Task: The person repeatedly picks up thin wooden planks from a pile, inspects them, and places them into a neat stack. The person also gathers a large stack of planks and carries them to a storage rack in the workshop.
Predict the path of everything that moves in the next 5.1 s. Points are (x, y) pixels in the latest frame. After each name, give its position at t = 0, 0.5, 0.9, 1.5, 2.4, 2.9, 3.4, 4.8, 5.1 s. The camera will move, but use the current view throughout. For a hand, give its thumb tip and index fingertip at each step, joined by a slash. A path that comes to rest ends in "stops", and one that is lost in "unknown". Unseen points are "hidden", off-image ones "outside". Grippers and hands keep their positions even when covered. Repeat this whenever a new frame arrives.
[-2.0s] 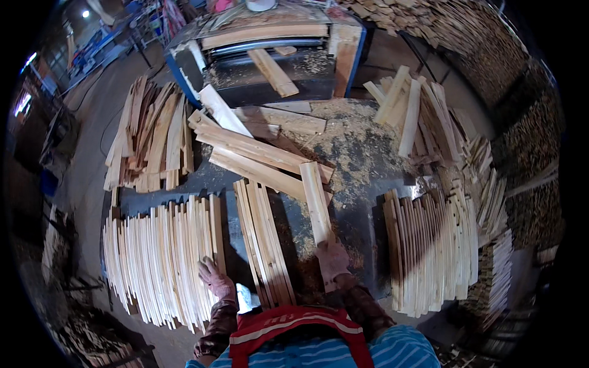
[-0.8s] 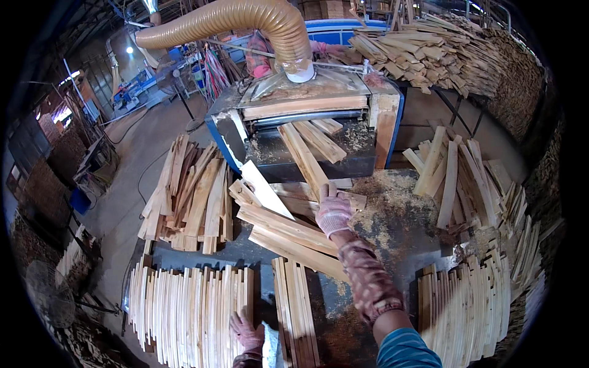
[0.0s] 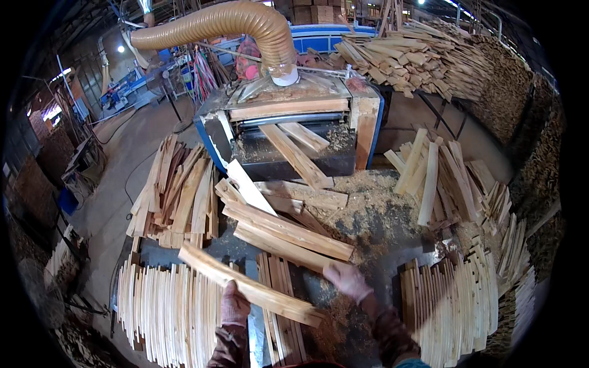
tan wooden plank: (248, 287) (236, 274) (262, 266) (264, 268) (239, 251) (244, 256) (193, 182) (189, 202) hidden
tan wooden plank: (294, 155) (277, 182) (327, 333) (297, 308) (297, 308) (297, 308) hidden hidden hidden
pale wooden plank: (304, 136) (304, 136) (304, 136) (304, 136) (314, 240) (315, 308) (306, 307) stops
whitish wooden plank: hidden hidden hidden (283, 153) (283, 153) (283, 153) (283, 153) (237, 290) (168, 200)
left hand: (230, 282)/(235, 277) (229, 287)/(235, 284) (275, 300)/(268, 292) (276, 322)/(265, 307) (253, 295)/(261, 289) (259, 310)/(261, 298) (184, 213)/(181, 202) (218, 279)/(221, 278) (149, 210)/(155, 207)
right hand: (327, 273)/(328, 266) (308, 235)/(316, 214) outside/(368, 360) (316, 360)/(322, 351) (341, 300)/(352, 277) (332, 362)/(335, 352) (318, 271)/(331, 252) (314, 293)/(315, 285) (302, 184)/(313, 165)

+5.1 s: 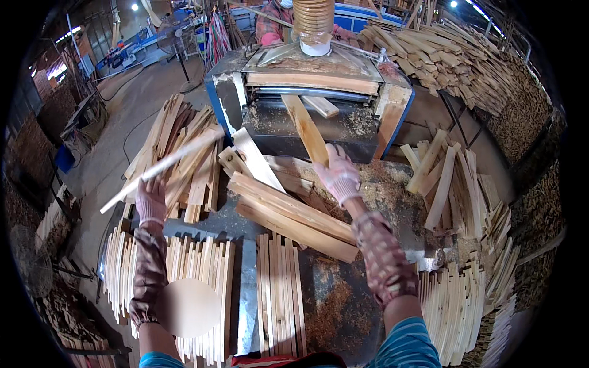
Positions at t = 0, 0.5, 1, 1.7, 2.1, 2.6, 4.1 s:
whitish wooden plank: (164, 167) (152, 151) (152, 151) hidden hidden hidden hidden
golden wooden plank: (306, 131) (317, 247) (310, 298) (293, 274) stops
wide tan wooden plank: (294, 232) (294, 232) (294, 232) (280, 226) (261, 261) (252, 263) (264, 300)
reddish wooden plank: (293, 206) (293, 206) (293, 206) (293, 206) (293, 206) (284, 213) (387, 300)
streaked wooden plank: hidden hidden hidden (283, 211) (283, 211) (293, 213) (342, 303)
left hand: (141, 177)/(149, 174) (264, 294)/(251, 277) (272, 312)/(261, 306) (269, 307)/(255, 297) (272, 281)/(267, 265) (263, 289)/(264, 272) (271, 258)/(257, 243)
right hand: (317, 166)/(331, 147) (334, 304)/(351, 281) (314, 350)/(320, 340) (328, 259)/(335, 237) (292, 294)/(296, 282) (327, 249)/(329, 238) (377, 340)/(384, 330)

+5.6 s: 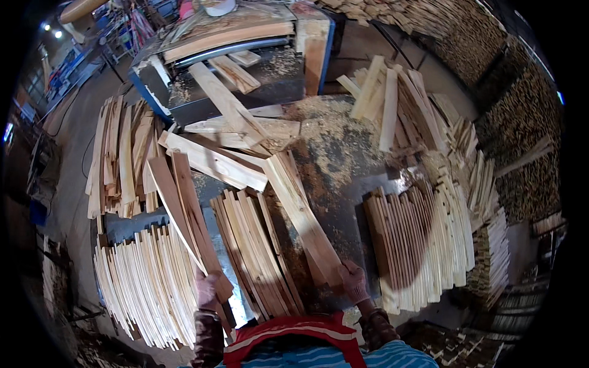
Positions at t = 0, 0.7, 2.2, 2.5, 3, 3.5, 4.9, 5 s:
streaked wooden plank: (308, 248) (308, 248) (307, 259) (273, 231) (251, 186) (251, 186) hidden hidden
pale wooden plank: (175, 213) (188, 283) (211, 262) hidden hidden hidden hidden hidden
streaked wooden plank: (198, 221) (228, 253) hidden hidden hidden hidden hidden hidden
light wooden plank: (302, 216) (353, 248) (375, 250) (375, 250) hidden hidden hidden hidden
pale wooden plank: (225, 101) (225, 101) (225, 101) (225, 101) (225, 101) (189, 137) (198, 230) (215, 246)
pinkish wooden plank: (235, 74) (235, 74) (235, 74) (235, 74) (249, 143) (243, 161) (289, 242) (284, 246)
left hand: (218, 272)/(212, 260) (223, 280)/(226, 269) (230, 252)/(203, 240) (232, 239)/(215, 239) (236, 163)/(218, 167) (216, 157)/(216, 155) (213, 270)/(215, 264) (227, 282)/(227, 276)
right hand: (341, 267)/(339, 264) (359, 289)/(376, 277) (339, 311)/(341, 290) (301, 286)/(304, 273) (275, 176)/(284, 151) (287, 209)/(301, 187) (305, 270)/(306, 265) (290, 233)/(292, 223)

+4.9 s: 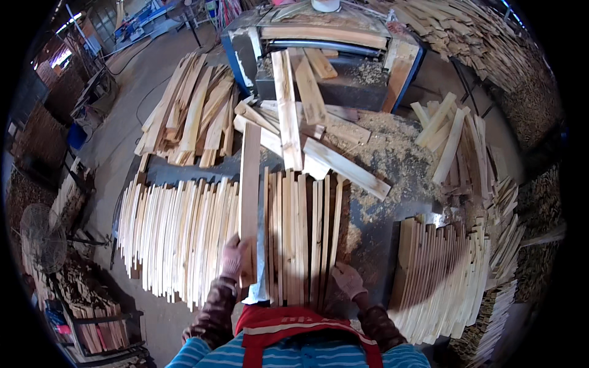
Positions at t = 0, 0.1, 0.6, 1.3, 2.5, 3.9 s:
pale wooden plank: (249, 198) (258, 219) (258, 225) (262, 219) hidden hidden
whitish knotted wooden plank: (286, 110) (286, 110) (279, 102) (325, 182) hidden hidden
golden wooden plank: (333, 45) (333, 45) (333, 45) (333, 45) (270, 95) (292, 196)
left hand: (248, 240)/(251, 236) (254, 257)/(256, 251) (254, 263)/(255, 260) (269, 248)/(262, 242) (276, 154)/(279, 150) (293, 215)/(295, 213)
right hand: (332, 270)/(333, 265) (332, 230)/(336, 222) (292, 145)/(299, 137) (340, 238)/(337, 230) (282, 165)/(277, 166) (307, 255)/(300, 256)

